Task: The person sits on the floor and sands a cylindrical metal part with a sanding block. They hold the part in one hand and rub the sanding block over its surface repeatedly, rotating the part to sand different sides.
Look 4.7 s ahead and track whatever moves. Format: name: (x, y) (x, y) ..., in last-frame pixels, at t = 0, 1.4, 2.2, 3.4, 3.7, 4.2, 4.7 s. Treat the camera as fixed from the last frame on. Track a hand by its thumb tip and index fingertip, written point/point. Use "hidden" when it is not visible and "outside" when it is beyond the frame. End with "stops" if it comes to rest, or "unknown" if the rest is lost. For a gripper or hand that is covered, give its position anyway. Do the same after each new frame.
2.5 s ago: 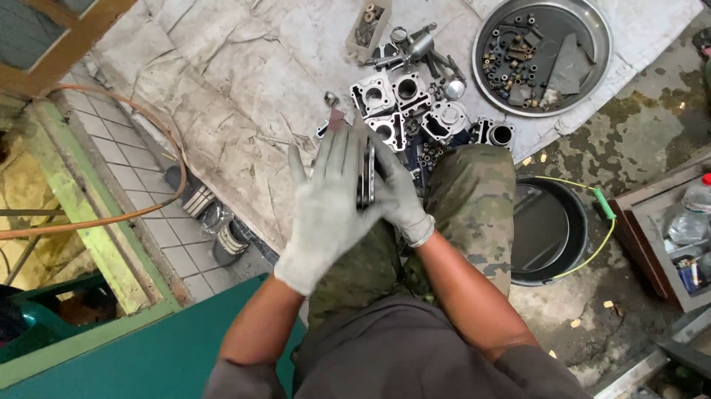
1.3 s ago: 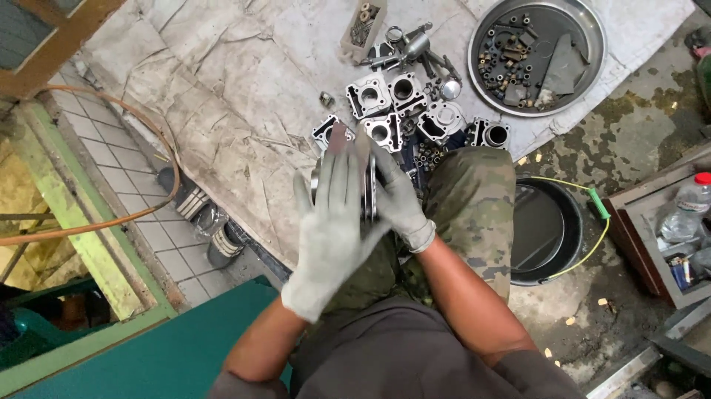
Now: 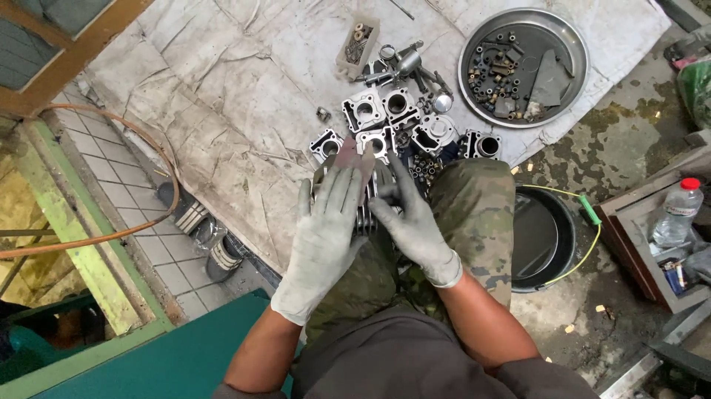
finned metal engine cylinder block: (351, 196) (338, 184) (346, 186) (349, 178) (349, 195) stops
reddish-brown sandpaper piece: (352, 171) (326, 183) (342, 197) (356, 174) (348, 202) (351, 192) (357, 168)
left hand: (364, 239)/(357, 169) (344, 221)/(332, 196) (379, 243)/(351, 206) (388, 241)/(370, 171) (383, 265)/(360, 206) (386, 270)/(366, 195) (386, 245)/(370, 169)
right hand: (372, 205)/(392, 156) (362, 188)/(358, 145) (361, 191)/(367, 147) (359, 186)/(366, 148) (351, 188)/(352, 156) (355, 187)/(356, 157) (360, 179)/(361, 157)

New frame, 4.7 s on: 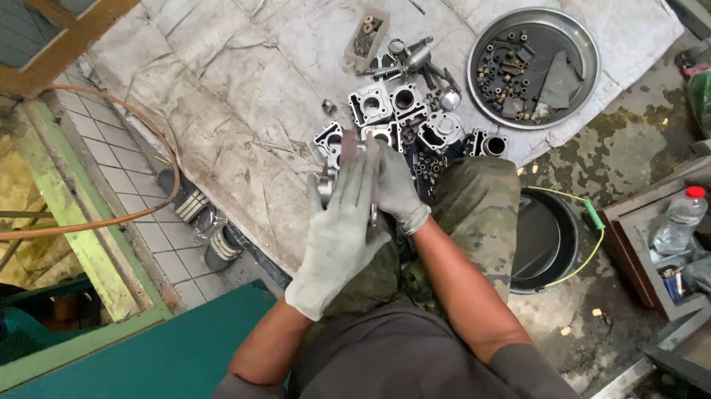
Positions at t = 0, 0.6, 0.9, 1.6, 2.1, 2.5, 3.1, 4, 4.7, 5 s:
reddish-brown sandpaper piece: (358, 163) (353, 188) (360, 157) (353, 189) (357, 188) (357, 191) (357, 190) (355, 192) (352, 171) (352, 177)
left hand: (384, 242)/(371, 165) (382, 264)/(367, 193) (385, 225)/(373, 154) (381, 263)/(367, 194) (381, 263)/(368, 198) (380, 267)/(364, 203) (378, 261)/(363, 203) (380, 249)/(358, 196) (371, 211)/(362, 173) (361, 212)/(359, 179)
right hand: (359, 174)/(361, 152) (359, 160)/(357, 154) (364, 156)/(365, 146) (361, 163)/(359, 155) (352, 177)/(362, 153) (351, 180)/(361, 155) (364, 176)/(360, 147) (345, 180)/(358, 153) (360, 156)/(370, 124) (349, 168)/(358, 138)

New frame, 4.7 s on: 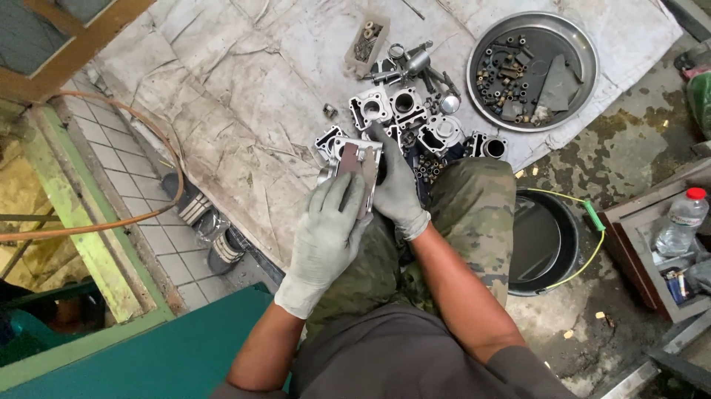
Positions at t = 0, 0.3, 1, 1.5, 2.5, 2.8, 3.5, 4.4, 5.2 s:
finned metal engine cylinder block: (354, 177) (351, 184) (354, 170) (354, 170) (356, 169) (360, 155) (357, 171) (353, 186) (356, 185)
reddish-brown sandpaper piece: (355, 175) (355, 181) (356, 182) (347, 181) (351, 177) (357, 155) (370, 147) (359, 180) (357, 171)
left hand: (374, 214)/(365, 177) (363, 215)/(362, 182) (358, 224)/(355, 188) (370, 214)/(357, 177) (384, 222)/(357, 177) (382, 200)/(364, 154) (394, 186)/(380, 139) (384, 236)/(368, 179) (389, 245)/(365, 162)
right hand: (364, 161)/(373, 129) (353, 173)/(362, 143) (364, 167)/(372, 151) (366, 172)/(374, 154) (356, 164)/(364, 138) (365, 146)/(370, 132) (366, 153)/(369, 122) (355, 168)/(354, 149) (355, 175)/(362, 150)

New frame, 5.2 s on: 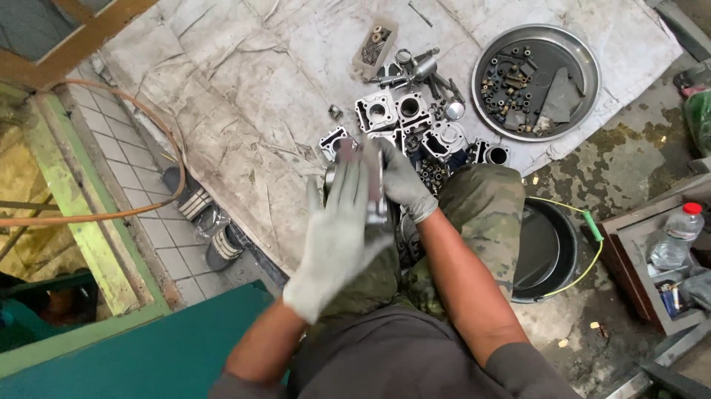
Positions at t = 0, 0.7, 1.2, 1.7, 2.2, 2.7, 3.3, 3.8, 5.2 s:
reddish-brown sandpaper piece: (358, 171) (355, 182) (356, 178) (354, 188) (358, 183) (365, 182) (357, 166) (362, 174) (362, 171)
left hand: (389, 245)/(366, 162) (387, 263)/(363, 183) (391, 255)/(375, 178) (397, 268)/(369, 193) (402, 267)/(373, 187) (411, 266)/(381, 187) (412, 249)/(374, 167) (409, 252)/(371, 180) (416, 253)/(376, 178)
right hand: (356, 175)/(363, 151) (358, 163)/(358, 149) (357, 178)/(362, 152) (354, 171)/(359, 151) (361, 162)/(361, 152) stops

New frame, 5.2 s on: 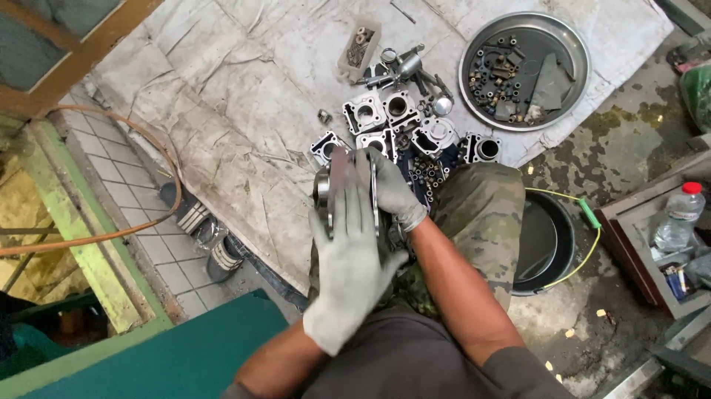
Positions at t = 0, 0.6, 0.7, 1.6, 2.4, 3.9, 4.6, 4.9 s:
finned metal engine cylinder block: (349, 193) (352, 192) (352, 182) (353, 190) (370, 197) stops
reddish-brown sandpaper piece: (350, 181) (354, 188) (354, 158) (354, 174) (378, 181) (367, 162) (366, 200) (360, 190)
left hand: (408, 260)/(364, 187) (409, 265)/(371, 198) (415, 234)/(370, 161) (408, 235)/(373, 183) (397, 239)/(330, 170) (398, 216)/(348, 165) (385, 229)/(335, 176) (373, 235)/(337, 173)
right hand: (348, 174)/(350, 158) (350, 170)/(350, 165) (348, 174)/(350, 168) (358, 164)/(361, 162) (386, 154)/(373, 150) (340, 205)/(367, 137) (372, 229)/(360, 198) (347, 232)/(354, 186)

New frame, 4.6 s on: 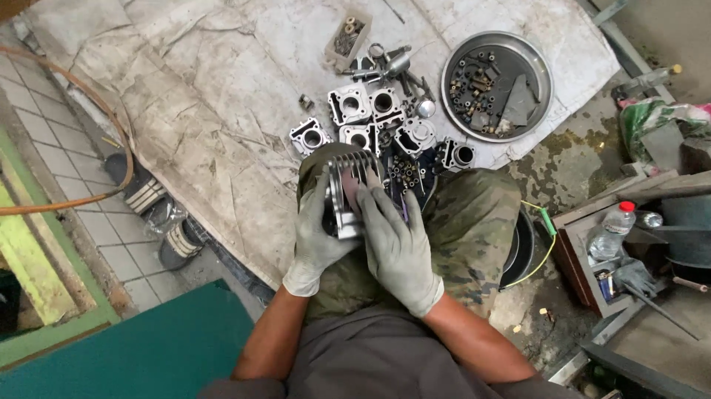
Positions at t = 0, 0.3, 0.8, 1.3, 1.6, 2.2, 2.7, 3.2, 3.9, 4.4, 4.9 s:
reddish-brown sandpaper piece: (362, 197) (356, 186) (363, 167) (358, 166) (359, 190) (366, 164) (361, 171) (370, 178) (365, 176) (368, 167) (367, 160)
left hand: (369, 227)/(327, 169) (364, 233)/(326, 166) (374, 218)/(334, 168) (359, 205)/(331, 162) (376, 234)/(331, 169) (373, 213)/(335, 167) (361, 213)/(334, 166) (363, 220)/(337, 166) (365, 215)/(334, 166) (371, 219)/(333, 169) (375, 224)/(330, 168)
right hand: (366, 227)/(358, 195) (338, 229)/(351, 181) (334, 220)/(360, 160) (329, 219)/(352, 156) (334, 241)/(357, 184) (336, 214)/(362, 153) (335, 221)/(350, 160) (343, 229)/(362, 169) (339, 221)/(356, 167) (341, 206)/(359, 152) (341, 196)/(360, 146)

